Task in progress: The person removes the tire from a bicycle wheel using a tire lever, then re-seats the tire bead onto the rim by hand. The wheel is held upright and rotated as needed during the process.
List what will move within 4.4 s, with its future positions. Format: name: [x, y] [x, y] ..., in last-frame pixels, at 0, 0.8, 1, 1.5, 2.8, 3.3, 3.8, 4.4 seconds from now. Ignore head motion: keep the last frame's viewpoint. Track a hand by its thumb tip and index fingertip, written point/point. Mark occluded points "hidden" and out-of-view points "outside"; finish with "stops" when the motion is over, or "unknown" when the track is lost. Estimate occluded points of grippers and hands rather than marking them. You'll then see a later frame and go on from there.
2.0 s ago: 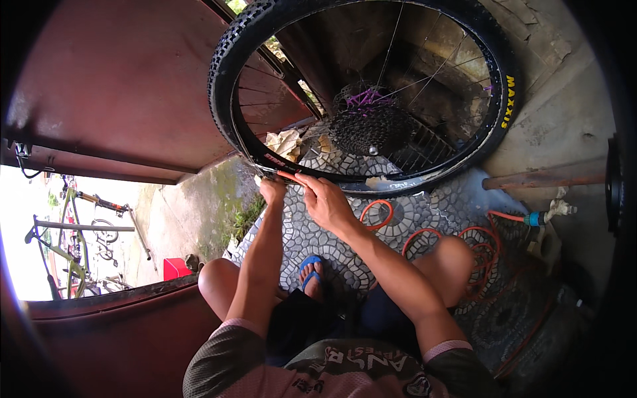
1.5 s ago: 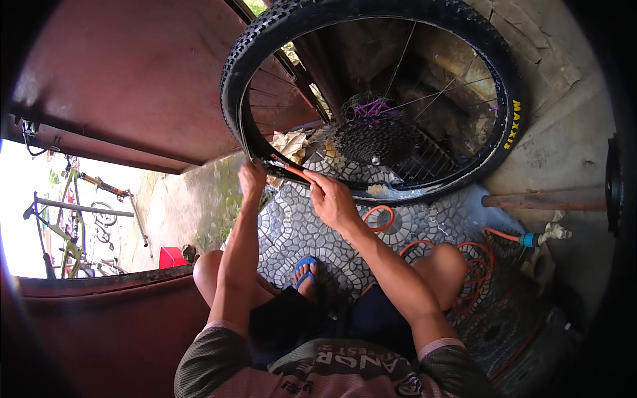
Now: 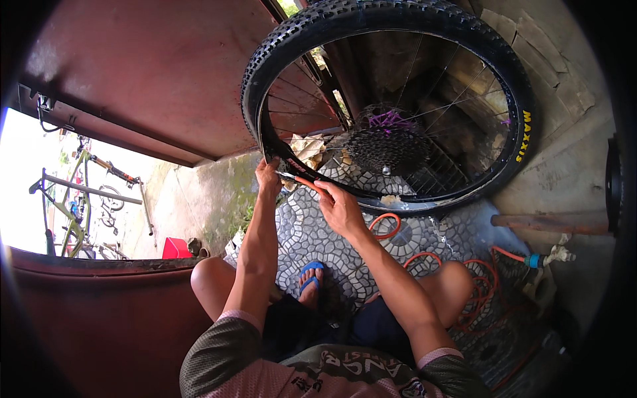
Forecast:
orange water hose: [398, 224] [396, 223] [390, 224] [389, 224] [467, 261] [468, 259] [468, 263] [466, 265]
left hand: [276, 156]/[276, 152] [280, 165]/[283, 162] [272, 160]/[278, 171] [282, 168]/[285, 168] [393, 205]/[394, 201] [394, 218]/[402, 215] [324, 202]/[322, 199] [419, 228]/[422, 214]
right hand: [322, 197]/[319, 182] [320, 199]/[319, 186] [318, 199]/[318, 186] [314, 197]/[316, 185] [432, 224]/[432, 214] [429, 221]/[432, 217] [440, 220]/[444, 217] [435, 221]/[439, 217]

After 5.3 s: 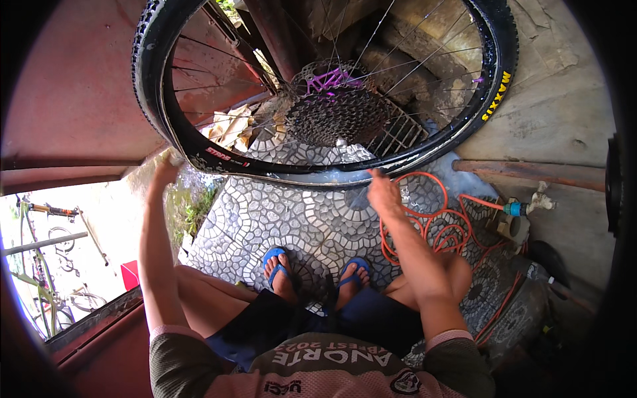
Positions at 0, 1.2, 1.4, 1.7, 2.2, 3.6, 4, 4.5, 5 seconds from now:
bicycle wheel with black Maxxis tire: [328, 82] [357, 79] [356, 78] [353, 79] [358, 80] [356, 85] [353, 80] [357, 87] [372, 92]
orange water hose: [434, 214] [448, 223] [450, 223] [445, 220] [447, 221] [427, 223] [418, 220] [409, 218] [401, 218]
left hand: [184, 163]/[171, 147] [241, 13]/outside [206, 63]/[188, 46] [214, 109]/[204, 105] [222, 114]/[210, 104] [204, 94]/[185, 84] [203, 90]/[184, 81] [208, 101]/[188, 88] [209, 137]/[182, 87]
right hand: [375, 181]/[376, 175] [406, 170]/[406, 168] [415, 167]/[414, 162] [409, 166]/[408, 162] [394, 170]/[393, 168] [384, 162]/[384, 163] [360, 165]/[358, 163] [347, 159]/[345, 160] [311, 150]/[309, 152]

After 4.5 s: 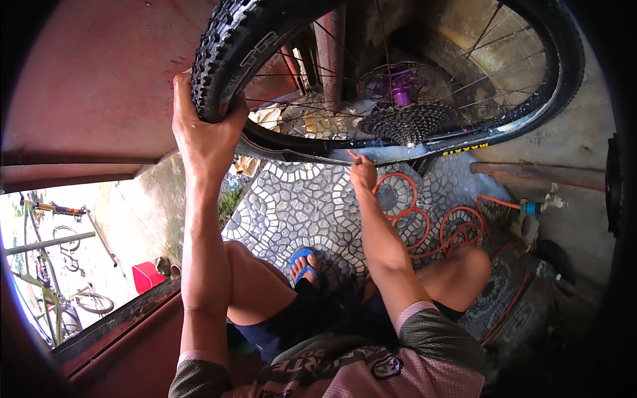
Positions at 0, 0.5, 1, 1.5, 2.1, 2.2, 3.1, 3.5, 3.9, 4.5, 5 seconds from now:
bicycle wheel with black Maxxis tire: [398, 88] [411, 95] [401, 85] [409, 78] [382, 75] [406, 75] [379, 71] [393, 70] [378, 72] [386, 71] [392, 81]
orange water hose: [420, 212] [415, 212] [403, 206] [392, 216] [375, 214] [388, 215] [376, 210] [381, 207] [375, 213] [383, 213] [388, 212]
small yellowish sponge scrap: hidden [199, 70] [183, 55] [210, 46] [203, 55] [224, 42] hidden hidden hidden hidden hidden
left hand: [239, 95]/[214, 78] [237, 136]/[204, 77] [226, 102]/[191, 39] [234, 96]/[216, 38] [216, 105]/[210, 50] [236, 94]/[233, 35] [218, 100]/[214, 50] [224, 98]/[222, 48] [215, 102]/[216, 59] [211, 97]/[216, 56] [213, 93]/[218, 49]
right hand: [357, 156]/[354, 157] [322, 148]/[319, 149] [305, 154]/[306, 155] [275, 134]/[278, 134] [254, 136]/[251, 129] [282, 135]/[279, 130] [251, 120]/[246, 114] [266, 121]/[264, 118] [246, 115]/[242, 112] [240, 107]/[231, 102] [247, 100]/[242, 100]

